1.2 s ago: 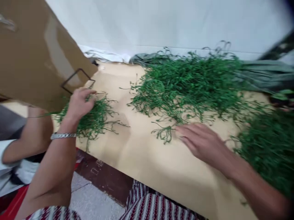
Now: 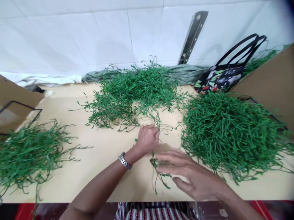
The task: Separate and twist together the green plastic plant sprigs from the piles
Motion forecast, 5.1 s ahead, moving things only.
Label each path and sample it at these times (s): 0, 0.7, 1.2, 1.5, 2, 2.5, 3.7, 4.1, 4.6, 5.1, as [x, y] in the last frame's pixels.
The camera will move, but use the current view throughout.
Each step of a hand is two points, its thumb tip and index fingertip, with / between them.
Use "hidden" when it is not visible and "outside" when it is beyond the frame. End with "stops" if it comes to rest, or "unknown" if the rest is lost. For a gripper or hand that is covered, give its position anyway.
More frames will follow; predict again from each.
branched green plastic sprig: [154, 156] [140, 153] [141, 155] [143, 155] [143, 154] [140, 152] [139, 154] [147, 151] [145, 150] [149, 155]
left hand: [156, 132]/[156, 137] [142, 142]/[144, 147] [146, 146]/[149, 148] [146, 145]/[148, 145] [146, 141]/[145, 143] [142, 143]/[143, 143] [143, 144]/[144, 143] [148, 147]/[151, 148] [151, 140]/[150, 141] [154, 145]/[153, 148]
right hand: [176, 173]/[157, 169] [158, 124]/[153, 124] [157, 140]/[153, 136] [157, 142]/[150, 137] [153, 144]/[150, 142] [169, 156]/[159, 148] [154, 157]/[150, 159] [161, 140]/[162, 142] [164, 149]/[164, 153] [160, 150]/[157, 144]

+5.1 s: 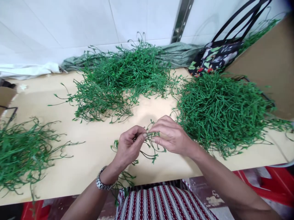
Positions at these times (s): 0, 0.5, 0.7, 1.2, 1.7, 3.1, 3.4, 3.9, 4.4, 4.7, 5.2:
branched green plastic sprig: [142, 145] [142, 145] [142, 148] [142, 144] [143, 145] [141, 146] [139, 149] [141, 135] [144, 122] [138, 130] [143, 133]
small bunch of green plastic stems: hidden [158, 131] [159, 135] [169, 125] [162, 134] [161, 131] [161, 134] [260, 125] hidden hidden hidden
left hand: [146, 134]/[146, 138] [145, 136]/[146, 140] [143, 139]/[144, 144] [149, 135]/[150, 136] [152, 134]/[153, 134] [151, 133]/[154, 134] [147, 135]/[151, 140] unknown
right hand: [152, 139]/[149, 133] [156, 134]/[153, 132] [160, 135]/[158, 135] [161, 129]/[159, 126] [153, 139]/[152, 137] [154, 133]/[155, 134] [158, 137]/[158, 140] [245, 124]/[241, 130] [246, 81]/[240, 77] [227, 92]/[217, 87] [154, 123]/[153, 126]

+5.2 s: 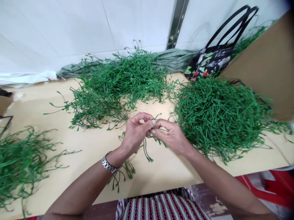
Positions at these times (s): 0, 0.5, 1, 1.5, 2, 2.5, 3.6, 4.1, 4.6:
branched green plastic sprig: [140, 142] [138, 143] [138, 144] [138, 147] [140, 146] [142, 149] [139, 152] [142, 160] [145, 153]
left hand: [157, 122]/[153, 122] [153, 118]/[149, 119] [155, 121]/[152, 123] [155, 121]/[155, 119] [151, 133]/[151, 134] [155, 137]/[153, 138] [153, 140]/[151, 140] [151, 150]/[150, 152] [158, 150]/[154, 153]
right hand: [151, 131]/[151, 134] [163, 128]/[159, 131] [151, 130]/[150, 121] [155, 133]/[153, 134] [158, 135]/[153, 131] [158, 135]/[156, 137] [156, 138]/[156, 139] [159, 148]/[170, 154] [167, 148]/[169, 152]

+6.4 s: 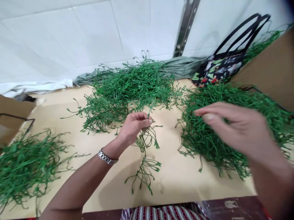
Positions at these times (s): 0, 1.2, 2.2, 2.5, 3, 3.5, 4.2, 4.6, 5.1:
branched green plastic sprig: [145, 147] [149, 156] [152, 169] [153, 167] [153, 170] [158, 182] [155, 174] [151, 162] [147, 160]
left hand: [155, 123]/[151, 123] [154, 138]/[153, 141] [155, 154]/[158, 162] [156, 156]/[156, 162] [155, 159]/[153, 164] [162, 175]/[156, 178] [161, 173]/[155, 173] [162, 154]/[153, 158] [160, 146]/[153, 152]
right hand: [209, 119]/[201, 114] [159, 144]/[155, 137] [171, 155]/[174, 163] [165, 155]/[168, 163] [162, 160]/[171, 166] [169, 178]/[171, 181] [164, 167]/[176, 175] [168, 147]/[167, 147] [158, 149]/[157, 150]

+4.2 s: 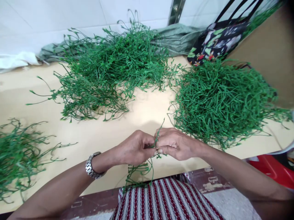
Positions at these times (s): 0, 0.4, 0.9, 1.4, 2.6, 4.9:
branched green plastic sprig: [148, 156] [143, 146] [138, 145] [144, 156] [139, 145] [138, 140]
left hand: [154, 155]/[147, 156] [155, 137]/[145, 142] [152, 129]/[145, 136] [159, 153]/[147, 156] [155, 133]/[149, 134] [150, 113]/[147, 119]
right hand: [157, 150]/[169, 155] [161, 129]/[160, 129] [150, 132]/[149, 133] [158, 149]/[167, 155] [151, 133]/[152, 133] unknown

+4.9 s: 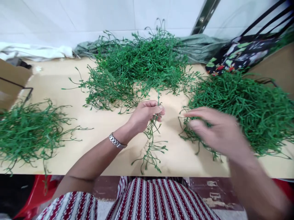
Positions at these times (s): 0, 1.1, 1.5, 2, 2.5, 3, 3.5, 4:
branched green plastic sprig: [152, 131] [151, 128] stops
left hand: [166, 110]/[163, 114] [155, 124]/[157, 122] [156, 120]/[155, 119] [156, 125]/[155, 123] [156, 123]/[151, 114] [157, 116]/[153, 112] [155, 119]/[154, 121] [152, 122]/[152, 126]

